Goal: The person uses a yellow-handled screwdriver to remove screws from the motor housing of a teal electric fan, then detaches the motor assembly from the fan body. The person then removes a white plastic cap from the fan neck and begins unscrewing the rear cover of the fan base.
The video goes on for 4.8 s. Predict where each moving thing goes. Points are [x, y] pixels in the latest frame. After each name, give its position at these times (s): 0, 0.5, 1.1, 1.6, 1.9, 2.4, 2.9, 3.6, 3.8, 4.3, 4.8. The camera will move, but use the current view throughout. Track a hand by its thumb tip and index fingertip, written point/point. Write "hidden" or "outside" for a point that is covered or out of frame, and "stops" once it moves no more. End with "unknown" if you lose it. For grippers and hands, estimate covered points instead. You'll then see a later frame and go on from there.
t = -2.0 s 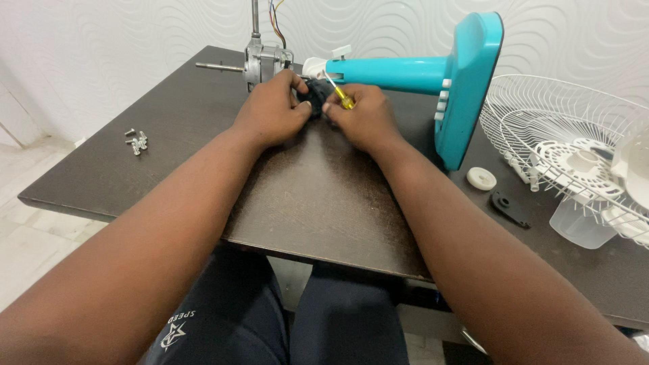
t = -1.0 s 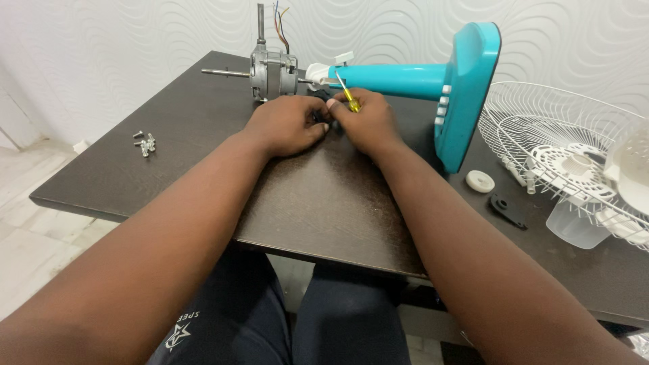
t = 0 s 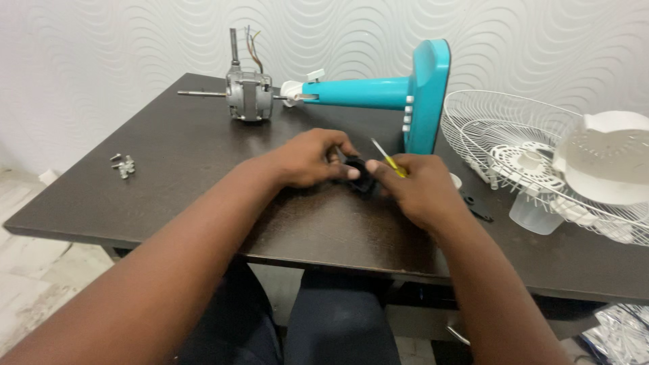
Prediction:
yellow-handled screwdriver: [391, 162] [450, 180] [478, 189] [484, 188] [430, 201] [410, 201] [330, 168] [306, 128] [308, 129] stops
black plastic gear housing: [360, 174] [408, 189] [440, 195] [452, 186] stops
metal fan motor: [248, 96] [248, 96] [248, 96] [248, 96] [248, 96] [248, 96] [248, 96] [248, 96] [240, 89] [241, 91] [208, 90]
left hand: [354, 177]/[346, 160] [402, 198]/[393, 173] [427, 204]/[413, 194] [423, 202]/[411, 195] [409, 197]/[400, 191] [296, 138]/[282, 133] [291, 122]/[281, 125] [264, 98]/[248, 101] [256, 101]/[228, 79] [269, 103]/[208, 75] [242, 95]/[171, 77]
right hand: [370, 167]/[386, 187] [421, 182]/[431, 191] [460, 190]/[465, 192] [468, 188]/[484, 187] [418, 206]/[434, 217] [405, 207]/[416, 200] [324, 173]/[340, 172] [300, 139]/[312, 139] [301, 137]/[312, 137] [303, 139]/[316, 140] [304, 138]/[318, 142]

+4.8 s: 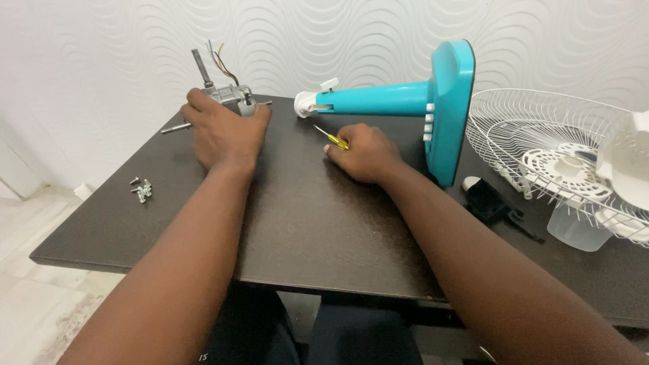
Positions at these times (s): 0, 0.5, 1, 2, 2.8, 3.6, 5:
yellow-handled screwdriver: [335, 139] [334, 140] [333, 139] [327, 138] [371, 113] [403, 107] [395, 108]
metal fan motor: [229, 107] [212, 110] [216, 109] [219, 113] stops
white wing-knob bolt: [330, 84] [330, 84] [330, 84] [330, 84] [324, 87] [312, 94] [314, 102]
left hand: [263, 110]/[193, 96] [243, 110]/[175, 100] [241, 111]/[185, 100] [442, 96]/[400, 79] [321, 90]/[316, 90] [311, 108]/[300, 110] [320, 106]/[306, 106]
right hand: [327, 150]/[340, 153] [326, 151]/[340, 153] [327, 150]/[339, 152] [344, 118]/[330, 106] [358, 107]/[357, 132] [369, 101]/[378, 105] [361, 100]/[368, 108]

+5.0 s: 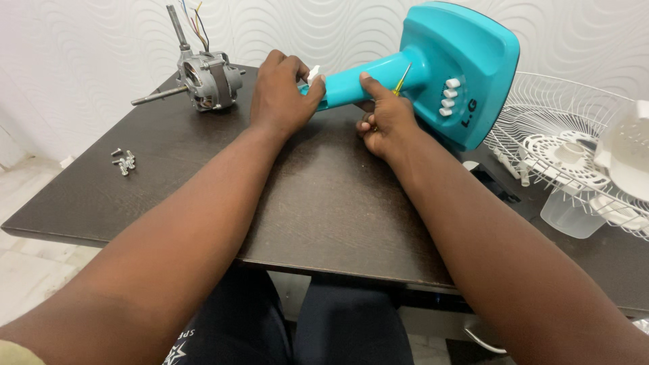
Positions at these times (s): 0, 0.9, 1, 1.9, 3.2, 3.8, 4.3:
white wing-knob bolt: [313, 74] [313, 70] [313, 70] [313, 72] [309, 66] [306, 62] [303, 68]
left hand: [319, 79]/[305, 78] [309, 73]/[301, 79] [310, 75]/[304, 81] [318, 81]/[300, 80] [318, 76]/[298, 71] [309, 70]/[295, 60] [307, 74]/[296, 66]

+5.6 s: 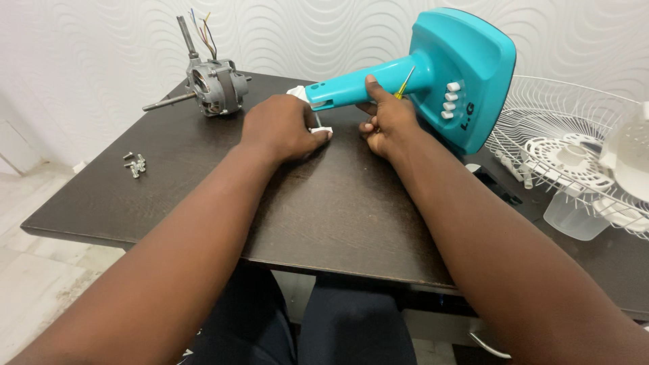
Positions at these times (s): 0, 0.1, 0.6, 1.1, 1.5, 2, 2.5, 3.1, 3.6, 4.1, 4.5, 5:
left hand: [326, 136]/[305, 131] [333, 128]/[311, 126] [338, 137]/[325, 125] [332, 135]/[324, 118] [323, 127]/[326, 122] [326, 133]/[321, 130] [322, 121]/[318, 117] [367, 150]/[370, 139] [361, 152]/[353, 137] [336, 134]/[325, 124] [329, 134]/[315, 130] [327, 132]/[311, 120]

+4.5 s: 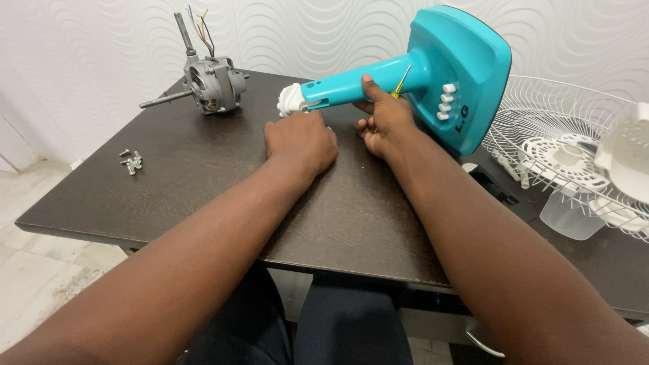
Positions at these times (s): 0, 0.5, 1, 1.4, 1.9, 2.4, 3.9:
white wing-knob bolt: hidden hidden hidden [322, 112] hidden hidden [273, 134]
left hand: [325, 133]/[312, 128] [324, 130]/[307, 118] [314, 132]/[295, 109] [314, 117]/[306, 105] [316, 120]/[314, 101] [353, 136]/[353, 133] [334, 146]/[299, 118]

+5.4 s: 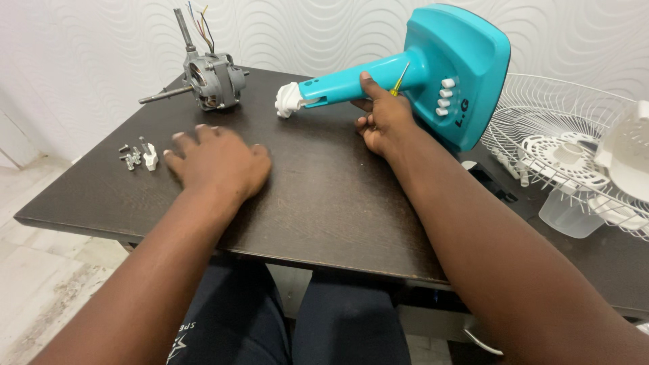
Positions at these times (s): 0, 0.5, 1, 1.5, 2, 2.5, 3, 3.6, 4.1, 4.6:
yellow-handled screwdriver: [399, 83] [398, 84] [394, 81] [391, 80] [388, 82] [397, 80] [401, 81] [402, 81] [379, 78] hidden
teal fan base with neck: [426, 75] [426, 74] [420, 68] [417, 67] [414, 67] [413, 68] [412, 67] [414, 72] [397, 51] [383, 57]
left hand: [255, 148]/[209, 129] [310, 122]/[300, 78] [306, 124]/[301, 85] [318, 116]/[299, 85] [319, 109]/[287, 80] [310, 104]/[290, 77] [307, 112]/[284, 72] [312, 111]/[301, 76] [438, 89]/[379, 43] [400, 68]/[358, 42]
right hand: [365, 74]/[372, 82] [365, 76]/[374, 81] [364, 71]/[366, 83] [362, 70]/[361, 84] [362, 68]/[362, 80] [369, 71]/[372, 81] [374, 71]/[378, 78] [376, 73]/[385, 77] [418, 74]/[370, 42] [392, 54]/[373, 62]

